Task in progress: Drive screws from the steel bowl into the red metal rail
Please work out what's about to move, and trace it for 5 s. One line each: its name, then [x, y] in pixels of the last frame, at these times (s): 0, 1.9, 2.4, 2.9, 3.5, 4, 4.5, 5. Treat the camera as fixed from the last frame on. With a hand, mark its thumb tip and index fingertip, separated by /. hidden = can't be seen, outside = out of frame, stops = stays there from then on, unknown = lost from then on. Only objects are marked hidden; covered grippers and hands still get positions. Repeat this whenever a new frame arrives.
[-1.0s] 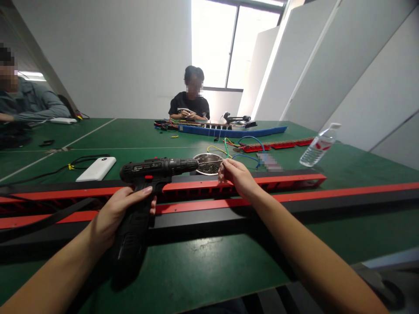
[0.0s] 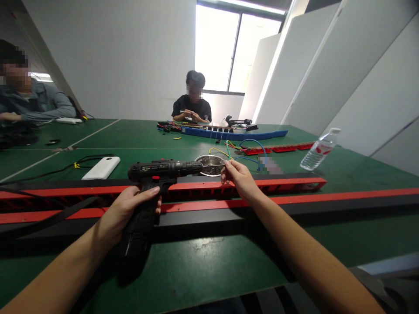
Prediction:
black cordless drill: [152, 192] [146, 147] [164, 145] [165, 145] [145, 179] [156, 186] [140, 193] [135, 187]
red and black metal rail: [216, 216] [216, 216] [216, 216] [216, 216] [240, 215] [251, 216] [237, 216] [237, 216]
small dark screw: [225, 164] [178, 208] [177, 210] [177, 210] [212, 207] hidden hidden hidden
left hand: [162, 188]/[162, 196] [122, 168]/[130, 145] [150, 154]/[140, 141] [147, 160]/[139, 141] [141, 207]/[149, 186] [160, 203]/[153, 208] [149, 195]/[148, 199] [146, 190]/[145, 194]
right hand: [224, 161]/[224, 172] [182, 233]/[180, 204] [179, 233]/[186, 210] [179, 234]/[187, 209] [218, 228]/[216, 203] [241, 220]/[235, 200] [222, 158]/[226, 172] [202, 173]/[202, 170]

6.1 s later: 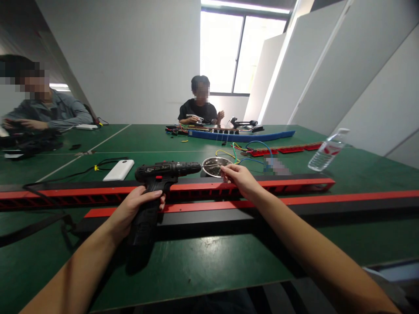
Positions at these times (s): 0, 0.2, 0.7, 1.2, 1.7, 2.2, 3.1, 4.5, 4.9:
small dark screw: [221, 167] [228, 169] [226, 173] stops
right hand: [221, 167]/[223, 175] [226, 167]/[228, 177] [225, 171]/[229, 177] [225, 171]/[228, 177] [225, 170]/[227, 180] stops

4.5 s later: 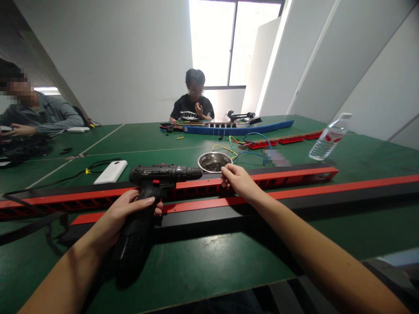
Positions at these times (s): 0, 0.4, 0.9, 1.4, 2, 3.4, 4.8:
black cordless drill: [151, 195] [149, 196] [144, 192] [138, 191] [135, 192] hidden [145, 159]
red and black metal rail: [242, 209] [242, 209] [242, 209] [244, 211] [258, 207] stops
small dark screw: [221, 170] [221, 169] [215, 173] [209, 157] [233, 180] hidden [204, 204]
left hand: [159, 198]/[161, 198] [158, 201]/[157, 198] [153, 197]/[155, 196] [147, 198]/[152, 192] [136, 208]/[144, 193] unknown
right hand: [220, 168]/[223, 179] [219, 166]/[223, 176] [216, 174]/[214, 180] [210, 228]/[215, 203] [239, 179]/[234, 187] [205, 230]/[197, 202] [207, 209]/[204, 210]

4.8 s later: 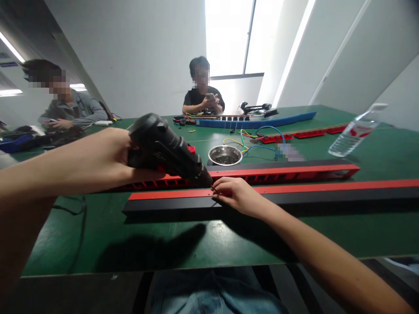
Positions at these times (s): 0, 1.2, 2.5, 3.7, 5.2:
black cordless drill: [164, 150] [152, 178] [160, 180] [162, 182] [165, 187]
red and black metal rail: [265, 199] [276, 201] [261, 199] stops
left hand: [146, 167]/[152, 148] [161, 178]/[164, 180] [167, 180]/[171, 181] [169, 183]/[172, 185] [172, 187]/[173, 189]
right hand: [216, 196]/[212, 197] [255, 193]/[257, 196] [226, 163]/[225, 161] [224, 159]/[224, 160] [228, 158]/[231, 161]

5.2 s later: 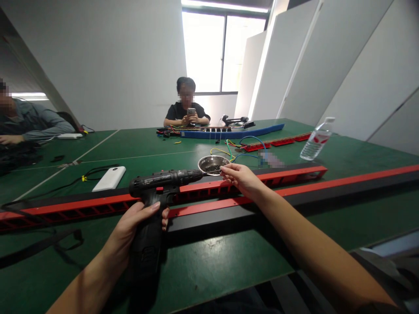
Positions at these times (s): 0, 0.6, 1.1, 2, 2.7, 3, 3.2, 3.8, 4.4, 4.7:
left hand: [164, 206]/[164, 208] [164, 207]/[164, 207] [160, 207]/[162, 206] [161, 205]/[164, 207] [169, 210]/[167, 207] [168, 208]/[168, 209] [167, 208]/[169, 209] [166, 208]/[166, 208] [162, 198]/[173, 203] [161, 195]/[171, 200]

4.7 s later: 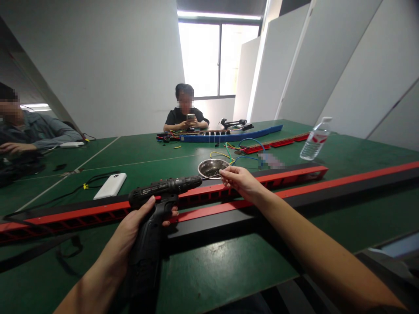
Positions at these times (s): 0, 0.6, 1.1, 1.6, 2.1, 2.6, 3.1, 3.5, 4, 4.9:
left hand: [161, 201]/[172, 205] [160, 201]/[170, 209] [161, 200]/[170, 211] [160, 200]/[171, 210] [166, 205]/[173, 209] [167, 208]/[171, 209] [163, 201]/[171, 211] [166, 204]/[171, 211] [165, 203]/[169, 210] [162, 201]/[168, 212]

